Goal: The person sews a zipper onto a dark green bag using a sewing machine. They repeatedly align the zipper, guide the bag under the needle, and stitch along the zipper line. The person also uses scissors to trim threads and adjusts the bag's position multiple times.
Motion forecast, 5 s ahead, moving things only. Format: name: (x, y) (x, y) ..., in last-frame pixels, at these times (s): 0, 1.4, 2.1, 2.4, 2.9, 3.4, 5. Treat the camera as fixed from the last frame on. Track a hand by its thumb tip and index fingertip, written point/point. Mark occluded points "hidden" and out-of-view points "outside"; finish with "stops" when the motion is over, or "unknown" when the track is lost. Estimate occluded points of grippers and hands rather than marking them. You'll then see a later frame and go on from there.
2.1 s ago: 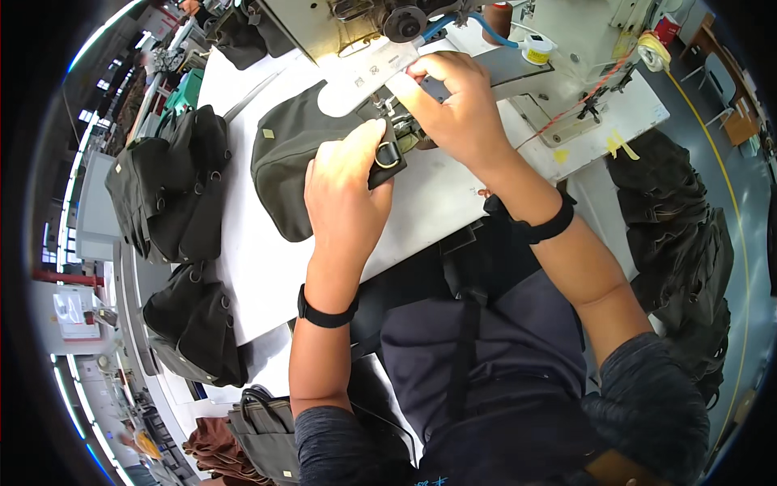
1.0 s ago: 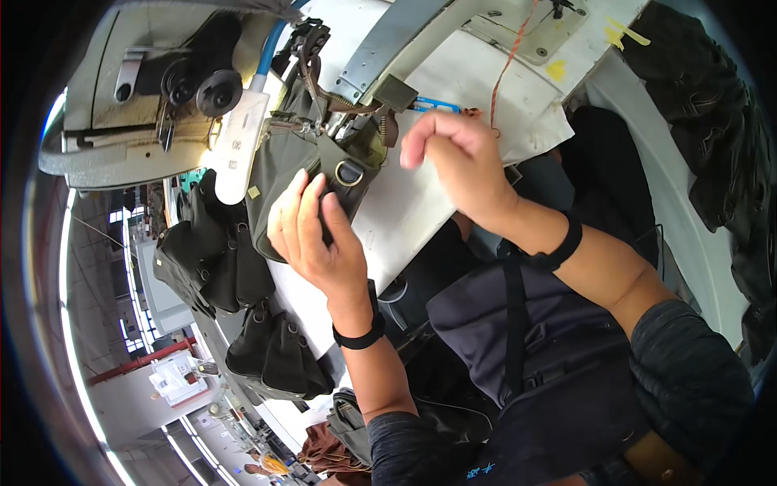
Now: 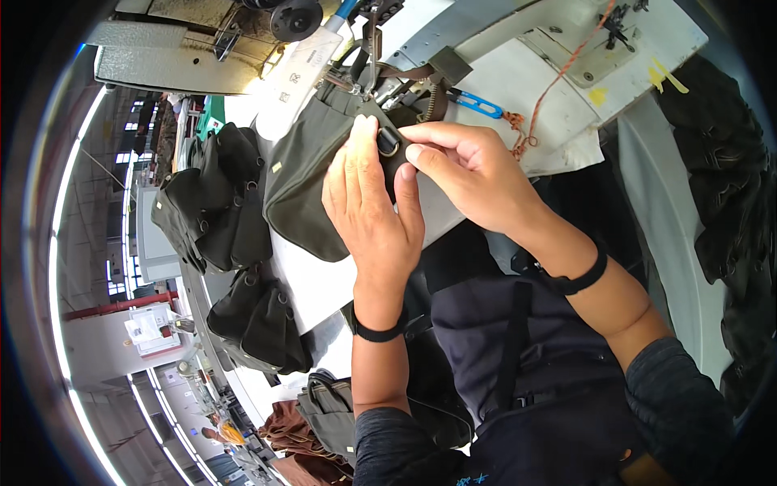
dark green zippered bag: (325, 170) (322, 167) (326, 143) (313, 155) (318, 157) (318, 159) (324, 146)
left hand: (406, 164)/(369, 122) (390, 121)/(366, 122) (374, 121)/(368, 132) (370, 124)/(365, 134) (368, 121)/(368, 133) (373, 125)/(371, 132) (387, 168)/(381, 127)
right hand: (412, 150)/(396, 138) (422, 139)/(408, 114) (442, 134)/(430, 98) (413, 145)/(399, 127) (400, 136)/(408, 148) (405, 134)/(402, 139) (403, 134)/(403, 147)

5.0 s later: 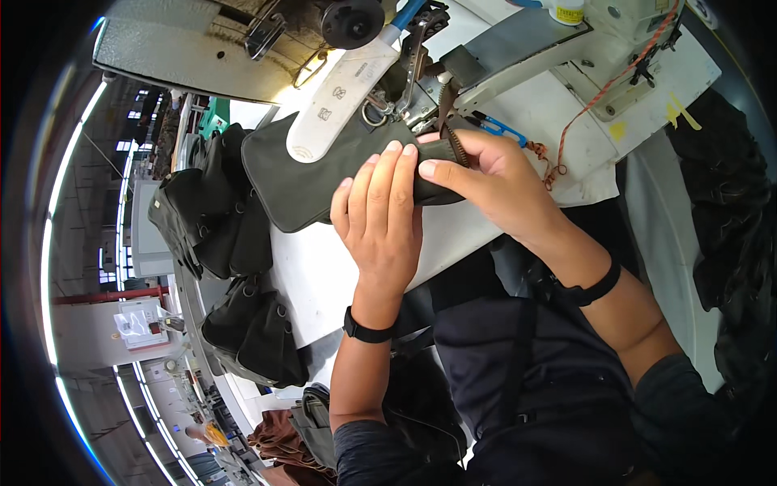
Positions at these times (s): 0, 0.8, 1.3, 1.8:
dark green zippered bag: (344, 164) (330, 165) (334, 154) (334, 148)
left hand: (405, 191)/(407, 150) (411, 182)/(402, 135) (402, 180)/(400, 131) (401, 174)/(406, 134)
right hand: (431, 160)/(428, 173) (428, 134)/(425, 146) (454, 100)/(445, 94) (434, 92)/(422, 95)

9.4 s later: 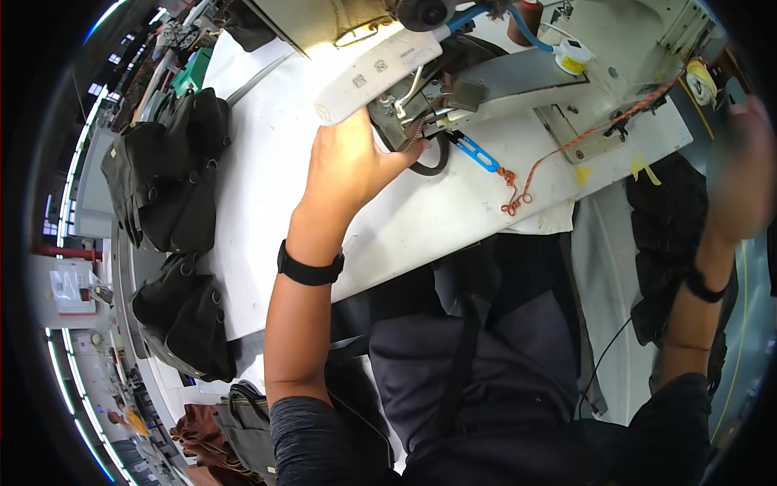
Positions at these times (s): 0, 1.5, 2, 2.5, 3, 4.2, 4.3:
dark green zippered bag: (410, 103) (394, 104) (385, 98) (381, 100) (378, 101) (407, 87) (407, 88)
left hand: (420, 142)/(374, 72) (381, 131)/(370, 115) (376, 153)/(394, 122) (379, 154)/(396, 123) (379, 154)/(397, 124) (378, 145)/(393, 119) (376, 145)/(391, 119)
right hand: (728, 130)/(718, 89) (414, 79)/(431, 81) (417, 84)/(434, 86) (418, 81)/(434, 84) (419, 80)/(435, 82) (495, 74)/(479, 66) (532, 76)/(510, 65)

